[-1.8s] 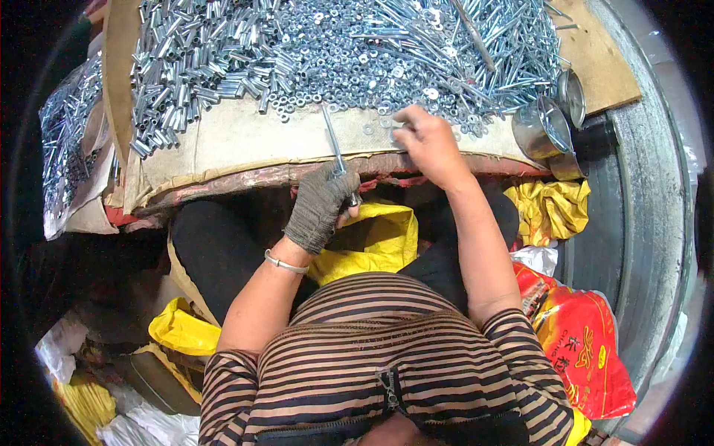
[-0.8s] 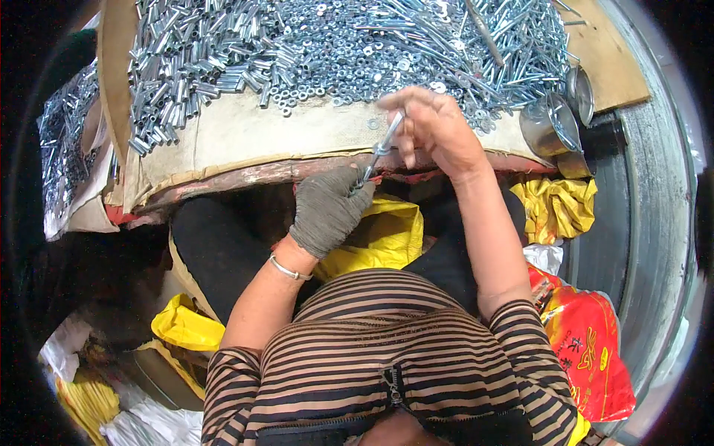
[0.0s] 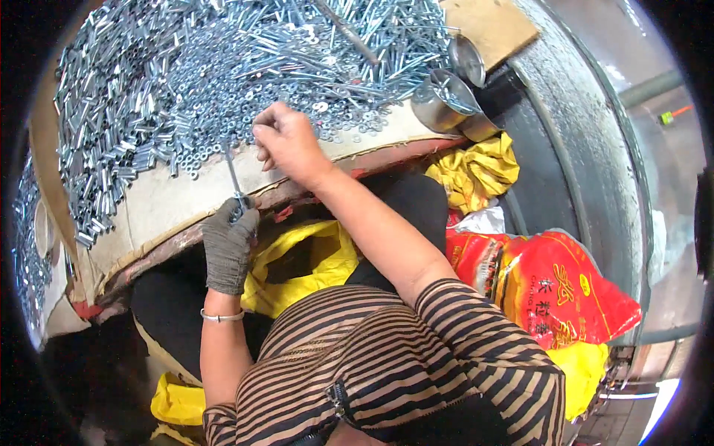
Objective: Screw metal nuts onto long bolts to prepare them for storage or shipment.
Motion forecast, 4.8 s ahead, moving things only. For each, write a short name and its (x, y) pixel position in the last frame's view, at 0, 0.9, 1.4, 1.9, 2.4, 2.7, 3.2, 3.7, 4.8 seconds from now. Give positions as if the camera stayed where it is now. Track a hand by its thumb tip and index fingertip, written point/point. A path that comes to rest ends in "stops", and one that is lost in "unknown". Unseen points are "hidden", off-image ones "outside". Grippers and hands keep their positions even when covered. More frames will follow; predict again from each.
long steel bolt: (233, 176) (190, 180) (296, 191) (311, 192) (307, 253) hidden hidden hidden hidden
long steel bolt: hidden hidden hidden hidden hidden hidden hidden (319, 156) (246, 199)
handful of metal sleeves: hidden (194, 209) (276, 224) (295, 231) (254, 233) (258, 247) (249, 243) (243, 233) (270, 256)
small metal nut: (255, 129) (195, 190) (289, 212) (300, 215) hidden hidden hidden hidden hidden
left hand: (251, 208)/(254, 206) (218, 200)/(216, 205) (296, 224)/(285, 220) (306, 229)/(297, 225) (283, 240)/(280, 227) (254, 204)/(263, 214) (238, 207)/(253, 208) (223, 207)/(242, 199) (270, 212)/(273, 219)
right hand: (252, 132)/(254, 130) (294, 208)/(252, 201) (295, 169)/(280, 187) (300, 184)/(318, 196) (314, 233)/(322, 228) (330, 80)/(335, 84) (288, 38)/(294, 34) (354, 128)/(348, 125) (299, 136)/(301, 132)

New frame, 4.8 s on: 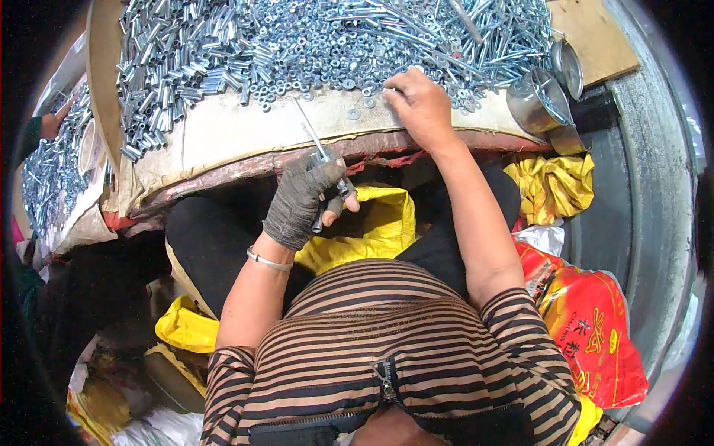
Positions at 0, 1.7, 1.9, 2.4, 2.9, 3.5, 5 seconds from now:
long steel bolt: (318, 143) (325, 121) (307, 124) (363, 154) (369, 134) (353, 128) (385, 208)
handful of metal sleeves: (329, 209) (318, 159) (307, 159) (342, 188) (339, 178) (318, 172) (350, 220)
small metal nut: hidden hidden hidden (380, 118) (359, 162) (337, 157) hidden
left hand: (341, 162)/(342, 171) (342, 158)/(335, 166) (334, 151)/(328, 169) (352, 192)/(342, 186) (365, 188)/(355, 174) (345, 177)/(334, 168) (367, 236)/(361, 226)
right hand: (388, 94)/(390, 91) (340, 71)/(343, 71) (332, 86)/(335, 83) (382, 119)/(383, 111) (362, 172)/(352, 158) (382, 132)/(348, 146) (369, 220)/(383, 221)

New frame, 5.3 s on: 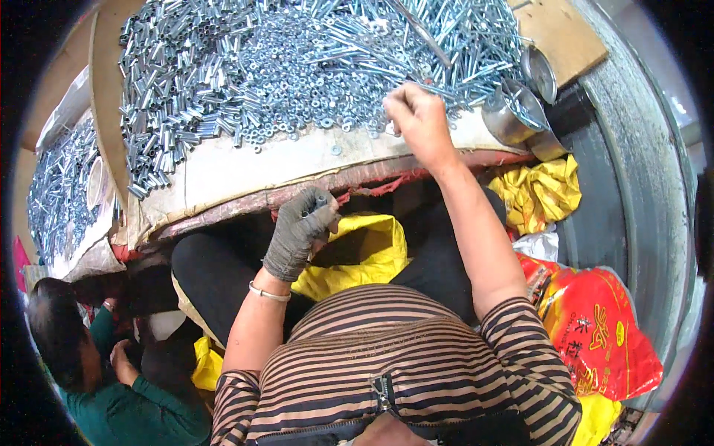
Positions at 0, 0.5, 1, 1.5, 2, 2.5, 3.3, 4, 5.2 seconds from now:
long steel bolt: hidden hidden hidden (350, 87) (371, 154) (391, 170) (295, 185) (333, 174) (310, 159)
handful of metal sleeves: (325, 237) (299, 219) (308, 228) (294, 212) (309, 202) (318, 210) (297, 259) hidden hidden
left hand: (334, 209)/(336, 213) (310, 192)/(318, 189) (312, 190)/(322, 193) (281, 181)/(303, 174) (331, 204)/(332, 200) (339, 216)/(345, 203) (316, 197)/(323, 213) (334, 209)/(325, 208) (324, 199)/(320, 202)
right hand: (383, 104)/(385, 111) (360, 75)/(360, 71) (333, 59)/(330, 56) (345, 82)/(345, 82) (428, 123)/(413, 120) (445, 144)/(428, 141) (326, 183)/(331, 191) (357, 137)/(361, 133) (324, 128)/(329, 120)

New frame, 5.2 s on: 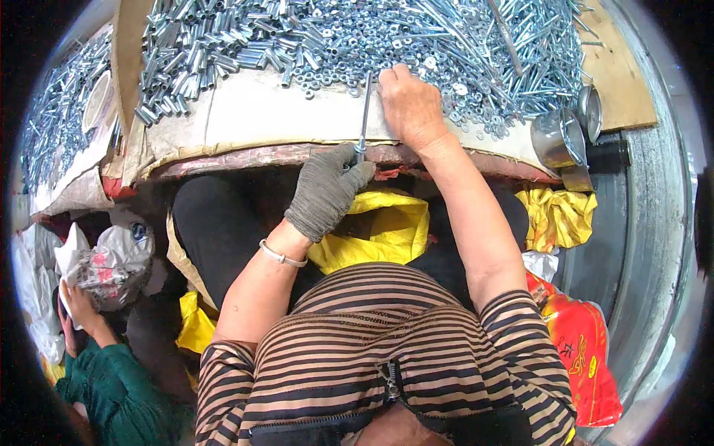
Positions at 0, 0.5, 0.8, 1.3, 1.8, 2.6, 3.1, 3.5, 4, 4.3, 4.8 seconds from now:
long steel bolt: (365, 119) (360, 122) (407, 127) (428, 125) (373, 107) (447, 150) (458, 162) (476, 254) (453, 270) (441, 236) hidden
handful of metal sleeves: hidden hidden hidden hidden hidden hidden hidden hidden (394, 245) (383, 228) (364, 202)
small metal nut: hidden hidden (429, 85) hidden hidden (424, 160) (435, 174) (466, 258) (426, 278) (421, 245) hidden
left hand: (372, 168)/(363, 169) (369, 161)/(362, 164) (393, 175)/(383, 171) (403, 171)/(392, 166) (381, 141)/(368, 139) (400, 178)/(395, 181) (412, 198)/(405, 196) (452, 271)/(444, 255) (418, 286)/(413, 273) (415, 225)/(406, 220) (310, 131)/(325, 128)
right hand: (381, 91)/(388, 84) (380, 89)/(388, 88) (432, 82)/(424, 78) (443, 116)/(451, 82) (401, 138)/(357, 126) (433, 136)/(427, 150) (445, 150)/(451, 168) (476, 259)/(477, 250) (455, 285)/(453, 276) (441, 236)/(448, 237) (331, 177)/(330, 165)

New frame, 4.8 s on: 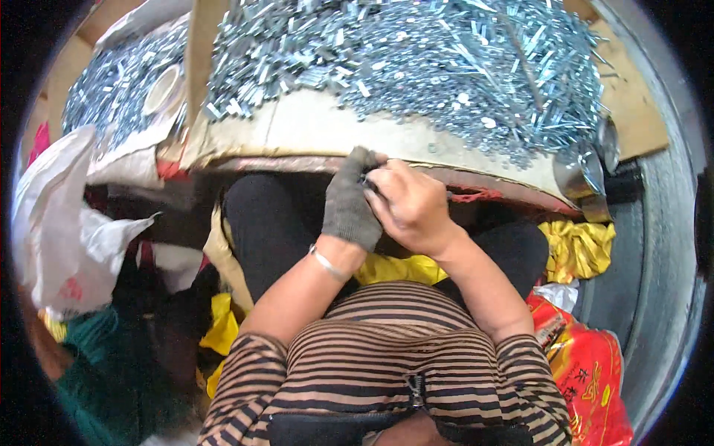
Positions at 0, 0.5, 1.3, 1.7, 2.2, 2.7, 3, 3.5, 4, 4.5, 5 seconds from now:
long steel bolt: hidden hidden (471, 144) (465, 176) (388, 162) (401, 160) (388, 151) (394, 153) (425, 181) (414, 159) (383, 138)
handful of metal sleeves: (401, 212) (388, 192) (386, 169) (400, 176) hidden hidden hidden hidden hidden (389, 191) (388, 197)
flat metal washer: (433, 147) (433, 147) (433, 147) (433, 147) (433, 147) (433, 147) (425, 142) (442, 151) (463, 163) (405, 185) (385, 165)
left hand: (358, 151)/(371, 150) (390, 164)/(401, 176) (372, 157)/(391, 157) (384, 163)/(398, 168) (393, 173)/(400, 191) (421, 190)/(410, 207) (406, 179)/(399, 194) (409, 189)/(399, 201) (403, 209)/(394, 199) (409, 198)/(398, 191) (386, 185)/(375, 191)
right hand: (374, 190)/(375, 179) (462, 73)/(461, 67) (485, 134)/(483, 134) (510, 174)/(499, 168) (396, 207)/(395, 218) (454, 134)/(460, 133) (425, 148)/(429, 144) (436, 152)/(439, 146) (464, 156)/(455, 158) (439, 109)/(425, 112) (417, 100)/(416, 102)

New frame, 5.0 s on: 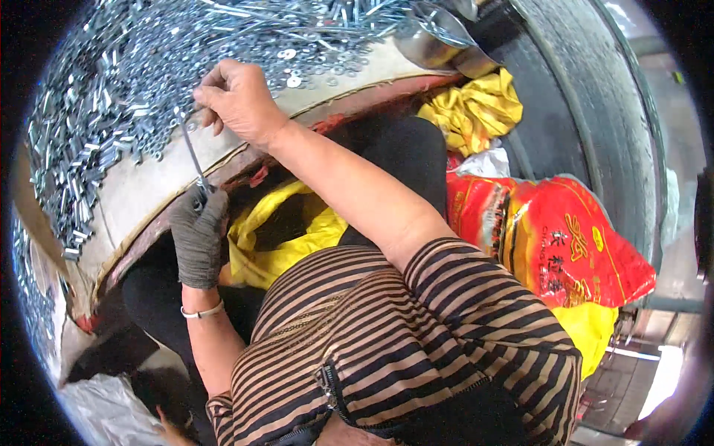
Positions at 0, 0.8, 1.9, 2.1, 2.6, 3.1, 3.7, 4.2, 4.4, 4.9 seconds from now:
long steel bolt: (192, 154) (254, 171) (238, 146) (250, 146) (330, 179) hidden hidden hidden hidden hidden
small metal nut: (197, 98) (265, 126) (235, 173) (238, 179) hidden hidden hidden hidden hidden hidden
left hand: (224, 193)/(221, 206) (261, 207)/(252, 211) (240, 183)/(230, 180) (246, 191)/(238, 191) (310, 224)/(303, 218) (253, 179)/(255, 180) (222, 166)/(236, 169) (255, 157)/(268, 165) (309, 197)/(310, 201) (323, 209)/(322, 208)
right hand: (195, 95)/(198, 95) (253, 146)/(261, 133) (239, 116)/(233, 133) (222, 147)/(245, 160) (308, 188)/(333, 188) (268, 37)/(275, 34) (258, 17)/(265, 9) (258, 1)/outside (255, 1)/outside (283, 74)/(290, 65)

